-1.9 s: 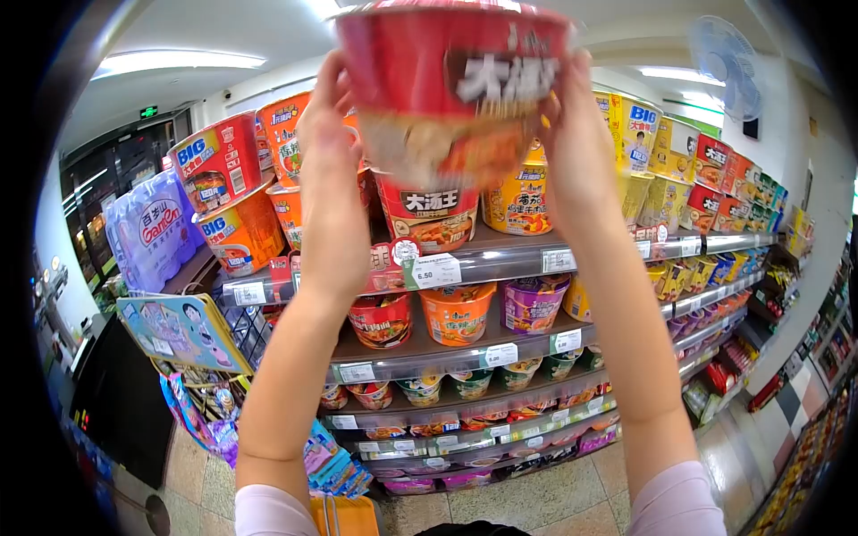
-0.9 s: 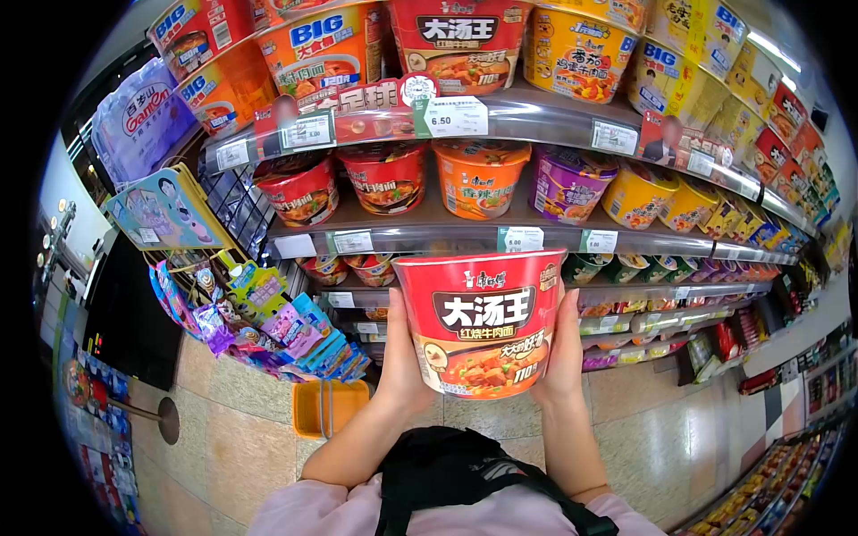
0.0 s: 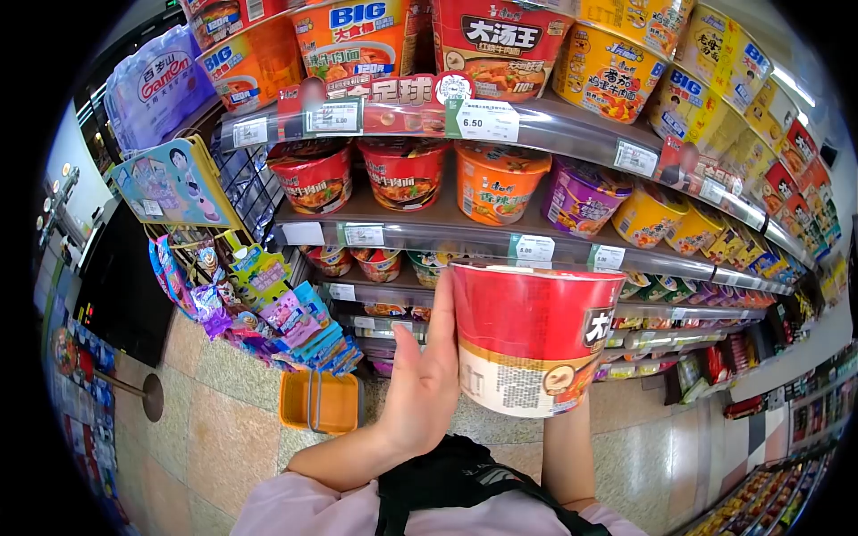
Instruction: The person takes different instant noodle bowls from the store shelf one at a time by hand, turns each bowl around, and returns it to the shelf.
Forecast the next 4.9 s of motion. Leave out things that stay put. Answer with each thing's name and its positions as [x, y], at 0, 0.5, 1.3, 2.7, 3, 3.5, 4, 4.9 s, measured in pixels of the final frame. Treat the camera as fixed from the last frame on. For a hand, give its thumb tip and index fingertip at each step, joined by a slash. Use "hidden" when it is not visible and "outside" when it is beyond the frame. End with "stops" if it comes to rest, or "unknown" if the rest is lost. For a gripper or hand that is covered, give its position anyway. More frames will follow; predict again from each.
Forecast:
red instant noodle bowl: [531, 340] [503, 335] [493, 332] [485, 353] [489, 355] [491, 351] [497, 353] [502, 328]
left hand: [389, 317]/[457, 273] [412, 307]/[457, 288] [409, 297]/[461, 300] [396, 301]/[451, 302] [395, 300]/[456, 299] [408, 306]/[458, 309] [387, 306]/[465, 305] [409, 315]/[467, 312]
right hand: [589, 307]/[556, 292] [587, 313]/[553, 284] [575, 330]/[576, 280] [574, 344]/[571, 291] [595, 333]/[569, 292] [568, 340]/[579, 296] [576, 348]/[541, 320] [597, 345]/[583, 287]

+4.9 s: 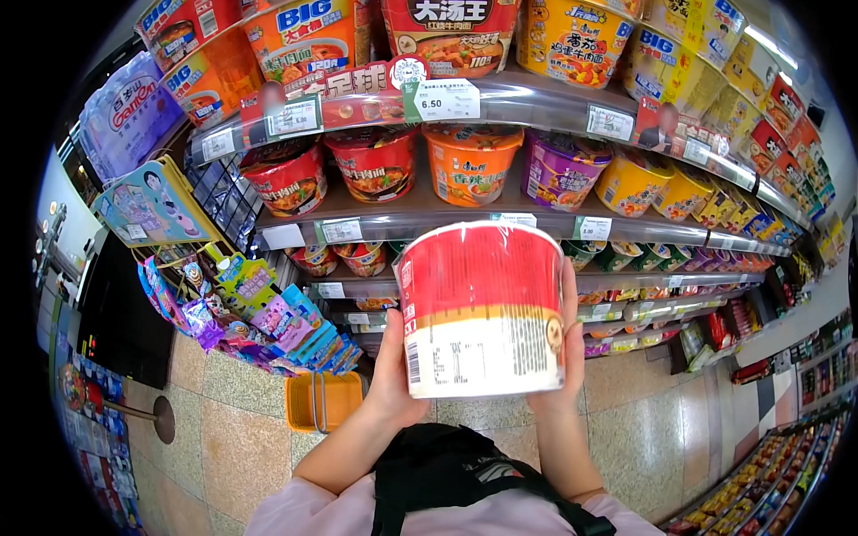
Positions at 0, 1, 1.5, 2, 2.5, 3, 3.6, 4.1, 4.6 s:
red instant noodle bowl: [481, 311] [489, 324] [470, 315] [481, 287] [489, 281] [490, 288] [490, 331] [466, 319] hidden
left hand: [384, 307]/[446, 298] [392, 312]/[435, 295] [366, 278]/[394, 268] [383, 299]/[394, 257] [399, 285]/[408, 251] [388, 286]/[406, 256] [388, 332]/[387, 262] [438, 401]/[413, 276] unknown
right hand: [582, 321]/[564, 261] [575, 322]/[548, 286] [528, 361]/[511, 321] [517, 364]/[517, 316] [511, 362]/[532, 309] [495, 372]/[538, 313] [552, 371]/[533, 305] [521, 418]/[564, 275] outside

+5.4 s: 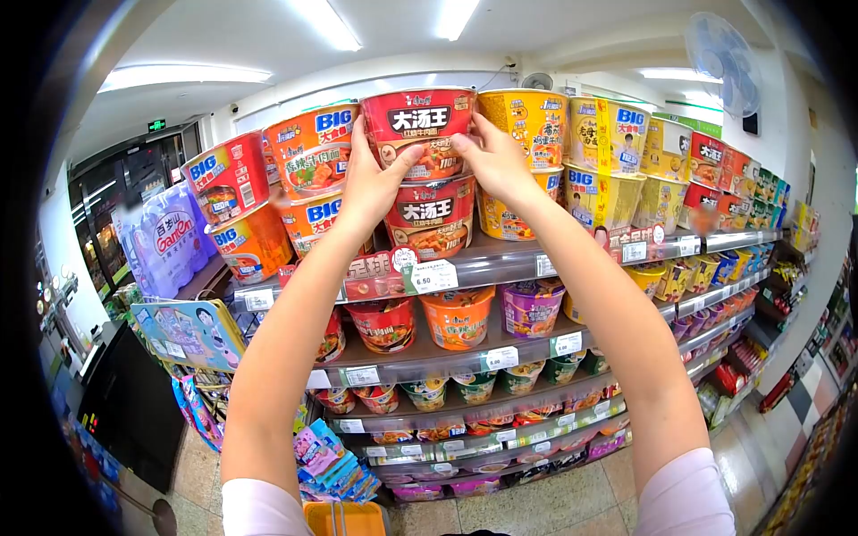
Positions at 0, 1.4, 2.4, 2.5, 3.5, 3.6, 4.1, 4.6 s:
orange-yellow BIG tomato noodle bowl: [526, 127] [524, 129] [537, 306] [530, 352] [532, 344] stops
left hand: [420, 149]/[365, 115] [448, 145]/[430, 83] [451, 317]/[477, 272] [447, 339]/[500, 318] [466, 340]/[478, 317] [464, 338]/[479, 319] unknown
right hand: [453, 139]/[468, 108] [557, 89]/[563, 92] [631, 282]/[631, 238] [635, 331]/[626, 275] [593, 339]/[568, 320] [588, 342]/[564, 323] [586, 348]/[560, 331] [586, 349]/[559, 330]

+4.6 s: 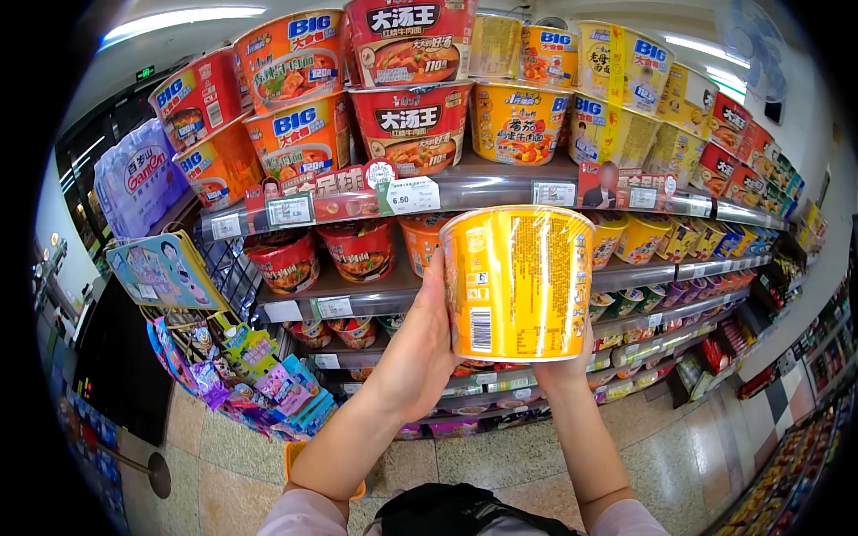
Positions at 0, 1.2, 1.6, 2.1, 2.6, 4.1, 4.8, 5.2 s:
orange-yellow BIG tomato noodle bowl: [517, 283] [491, 287] [501, 292] [476, 328] [481, 344] [469, 392] [470, 386] [472, 351]
right hand: [582, 296]/[553, 271] [599, 314]/[584, 268] [586, 309]/[562, 274] [595, 332]/[558, 274] [601, 365]/[577, 284] [582, 417]/[575, 312] [586, 394]/[556, 304] [579, 391]/[548, 307]

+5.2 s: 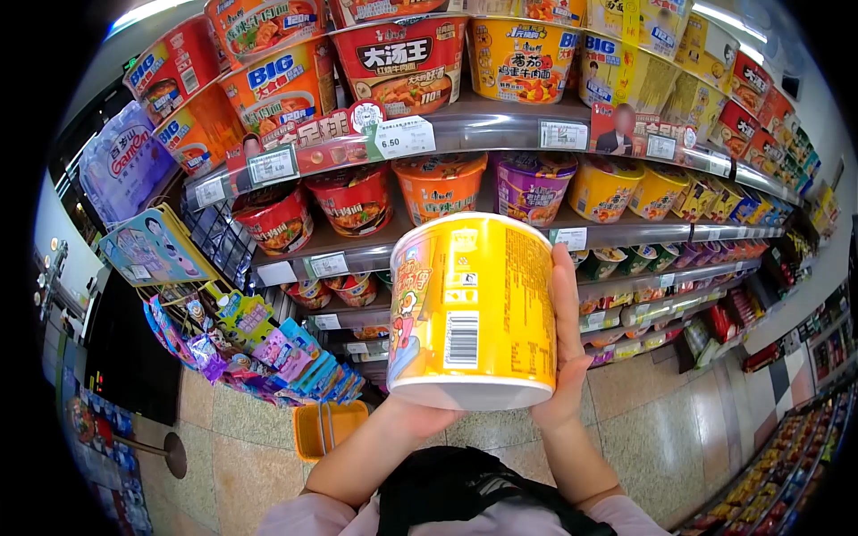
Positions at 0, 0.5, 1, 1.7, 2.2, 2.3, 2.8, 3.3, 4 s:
orange-yellow BIG tomato noodle bowl: [472, 311] [482, 325] [494, 307] [495, 320] [479, 315] [482, 319] [472, 337] [476, 336] [536, 265]
left hand: [433, 324]/[477, 317] [418, 312]/[483, 304] [429, 317]/[491, 315] [428, 319]/[490, 317] [465, 283]/[436, 233] [483, 274]/[457, 234] [518, 276]/[503, 285] [521, 271]/[506, 286] [510, 374]/[478, 221]
right hand: [596, 364]/[560, 260] [554, 396]/[612, 268] [596, 316]/[561, 250] [576, 301]/[541, 274] [561, 325]/[501, 318] [552, 326]/[486, 325] [524, 347]/[451, 347] [527, 347]/[457, 346] [637, 248]/[572, 221]

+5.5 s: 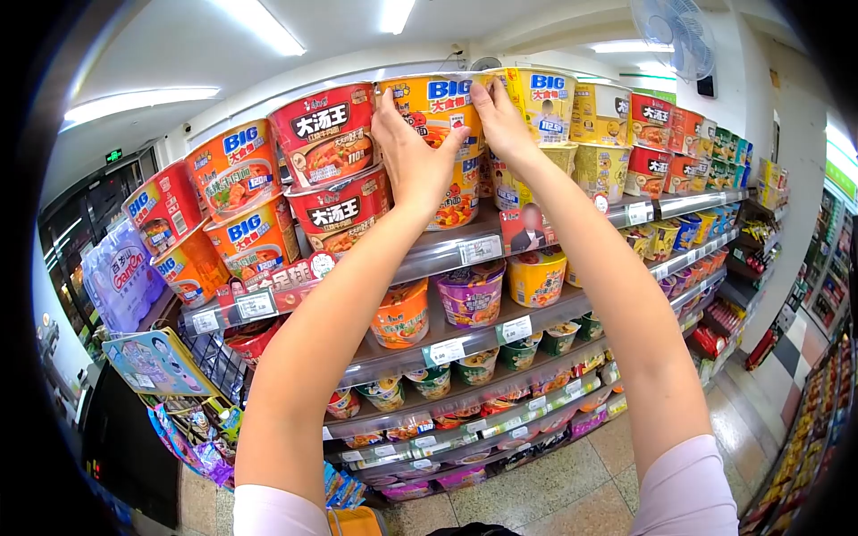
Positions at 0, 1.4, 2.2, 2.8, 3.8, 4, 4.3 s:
taped pair of pale yellow noodle bowls: [539, 134] [539, 134] [533, 138] [543, 118] [648, 336] [646, 341] [640, 344]
left hand: [463, 129]/[384, 91] [476, 196]/[483, 149] [516, 143]/[487, 141] [547, 150]/[506, 111] [679, 355]/[620, 315] [666, 343]/[617, 319] [654, 345]/[609, 323]
right hand: [469, 82]/[487, 77] [517, 213]/[527, 165] [545, 144]/[572, 124] [555, 161]/[601, 92] [710, 327]/[677, 302] [705, 333]/[672, 306] [696, 335]/[665, 311]

